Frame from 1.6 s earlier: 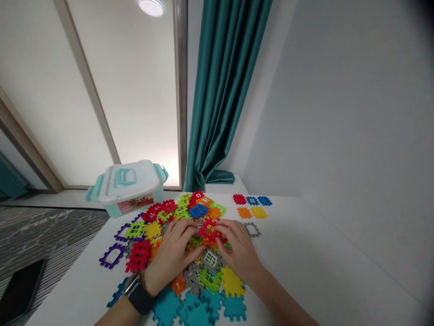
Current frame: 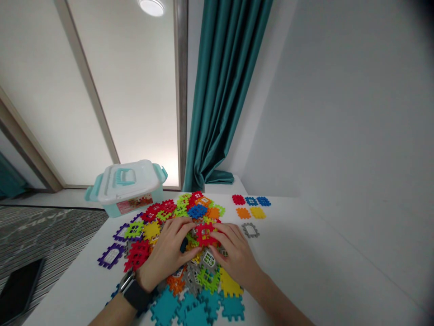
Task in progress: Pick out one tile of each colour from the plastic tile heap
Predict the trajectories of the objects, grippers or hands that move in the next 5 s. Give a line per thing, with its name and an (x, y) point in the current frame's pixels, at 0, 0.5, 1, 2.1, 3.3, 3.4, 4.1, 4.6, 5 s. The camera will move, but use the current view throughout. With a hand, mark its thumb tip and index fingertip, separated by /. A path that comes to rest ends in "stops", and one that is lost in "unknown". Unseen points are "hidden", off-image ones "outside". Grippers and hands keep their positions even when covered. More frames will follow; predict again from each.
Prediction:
red window tile: (205, 234) (211, 230) (233, 225) (239, 197) stops
left hand: (198, 245)/(198, 228) (198, 237)/(202, 226) (223, 231)/(225, 221) (219, 225)/(223, 219) (218, 222)/(222, 216) (217, 221)/(221, 215) (207, 221)/(211, 216) (218, 233)/(223, 228) (218, 234)/(220, 224)
right hand: (213, 244)/(208, 238) (219, 240)/(212, 238) (240, 235)/(234, 231) (243, 202)/(241, 200) (243, 204)/(242, 202) (244, 204)/(242, 202) (233, 215)/(230, 212) (234, 230)/(229, 230) (226, 220)/(222, 218)

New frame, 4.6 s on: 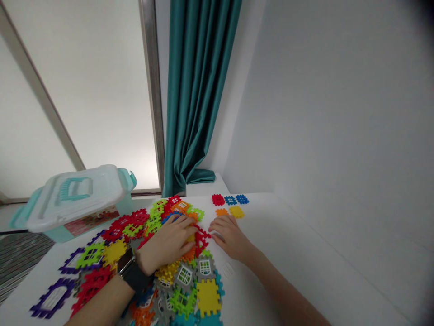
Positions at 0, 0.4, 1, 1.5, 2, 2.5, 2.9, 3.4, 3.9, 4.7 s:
lime green window tile: (197, 214) (197, 214) (201, 216) (207, 214) (205, 231) (200, 222) (202, 227) (203, 235) (208, 228) (204, 225)
left hand: (195, 242)/(200, 235) (194, 243)/(197, 232) (192, 239)/(196, 232) (191, 232)/(193, 219) (199, 243)/(198, 223) (193, 231)/(192, 215) (194, 237)/(196, 218) (193, 243)/(201, 225) (193, 237)/(201, 223) (194, 234)/(198, 218)
right hand: (213, 235)/(208, 235) (205, 224)/(200, 222) (202, 223)/(205, 218) (210, 222)/(209, 214) (210, 239)/(207, 229) (213, 237)/(206, 229) (214, 237)/(207, 224) (213, 242)/(207, 227) (216, 237)/(213, 228) (216, 234)/(209, 228)

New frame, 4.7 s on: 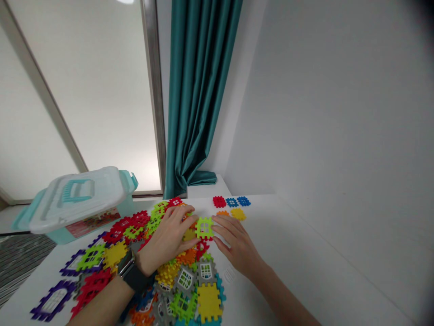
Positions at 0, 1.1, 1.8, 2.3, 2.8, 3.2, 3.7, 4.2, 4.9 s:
lime green window tile: (205, 227) (207, 230) (206, 232) (203, 229) (208, 228) (209, 220) (207, 221) (205, 207) (207, 206)
left hand: (195, 237)/(198, 220) (196, 228)/(196, 235) (201, 238)/(197, 236) (197, 239)/(198, 224) (201, 239)/(201, 220) (197, 243)/(200, 229) (197, 245)/(200, 231) (198, 245)/(200, 232) (209, 224)/(208, 213)
right hand: (217, 237)/(210, 230) (216, 229)/(216, 234) (219, 235)/(214, 236) (214, 240)/(204, 234) (214, 236)/(208, 228) (212, 227)/(208, 220) (212, 237)/(205, 229) (208, 223)/(202, 215) (229, 233)/(220, 222)

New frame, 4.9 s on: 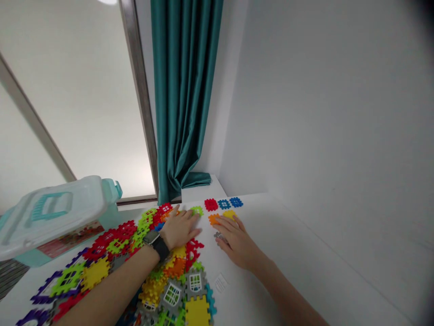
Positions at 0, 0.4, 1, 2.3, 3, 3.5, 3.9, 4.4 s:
grey tile with white window: (195, 283) (195, 283) (195, 283) (195, 283) (195, 283) (196, 281) (177, 262) (161, 273)
left hand: (200, 230)/(199, 218) (202, 226)/(201, 216) (202, 225)/(201, 215) (169, 263)/(179, 251) (161, 294)/(175, 284) (160, 289)/(172, 280) (156, 281)/(163, 275) (150, 267)/(151, 276)
right hand: (220, 238)/(211, 227) (223, 235)/(213, 226) (225, 235)/(215, 225) (207, 251)/(198, 244) (194, 296)/(193, 271) (199, 275)/(201, 274) (176, 258)/(185, 255) (168, 274)/(173, 279)

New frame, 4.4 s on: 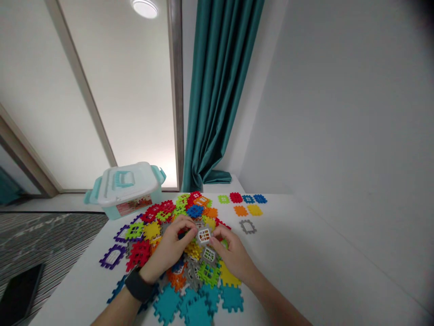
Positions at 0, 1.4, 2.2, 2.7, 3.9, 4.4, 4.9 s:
left hand: (197, 229)/(196, 236) (194, 250)/(205, 231) (195, 243)/(197, 227) (198, 233)/(198, 238) (200, 242)/(201, 235) (200, 246)/(203, 236) (196, 248)/(201, 234)
right hand: (209, 238)/(212, 243) (214, 243)/(206, 239) (215, 240)/(211, 238) (219, 234)/(217, 236) (221, 238)/(213, 239) (220, 243)/(211, 246) (218, 246)/(210, 247)

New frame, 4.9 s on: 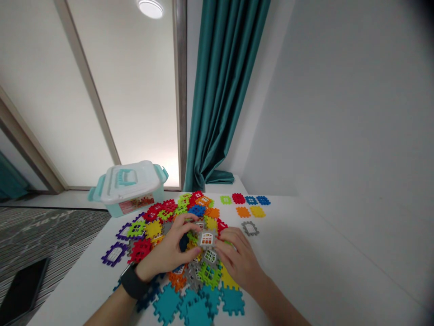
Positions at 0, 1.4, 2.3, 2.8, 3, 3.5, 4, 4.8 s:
grey tile with white window: (207, 239) (255, 229) (251, 227) stops
left hand: (197, 248)/(202, 234) (227, 235)/(229, 232) (246, 232)/(241, 225) (244, 232)/(241, 226) (245, 232)/(241, 227) (246, 232)/(242, 226) (242, 232)/(238, 227) (239, 233)/(236, 229)
right hand: (220, 247)/(211, 248) (256, 236)/(254, 227) (253, 235)/(250, 228) (257, 237)/(249, 229) (258, 236)/(250, 228) (257, 234)/(253, 230) (257, 234)/(253, 230) (261, 234)/(255, 227)

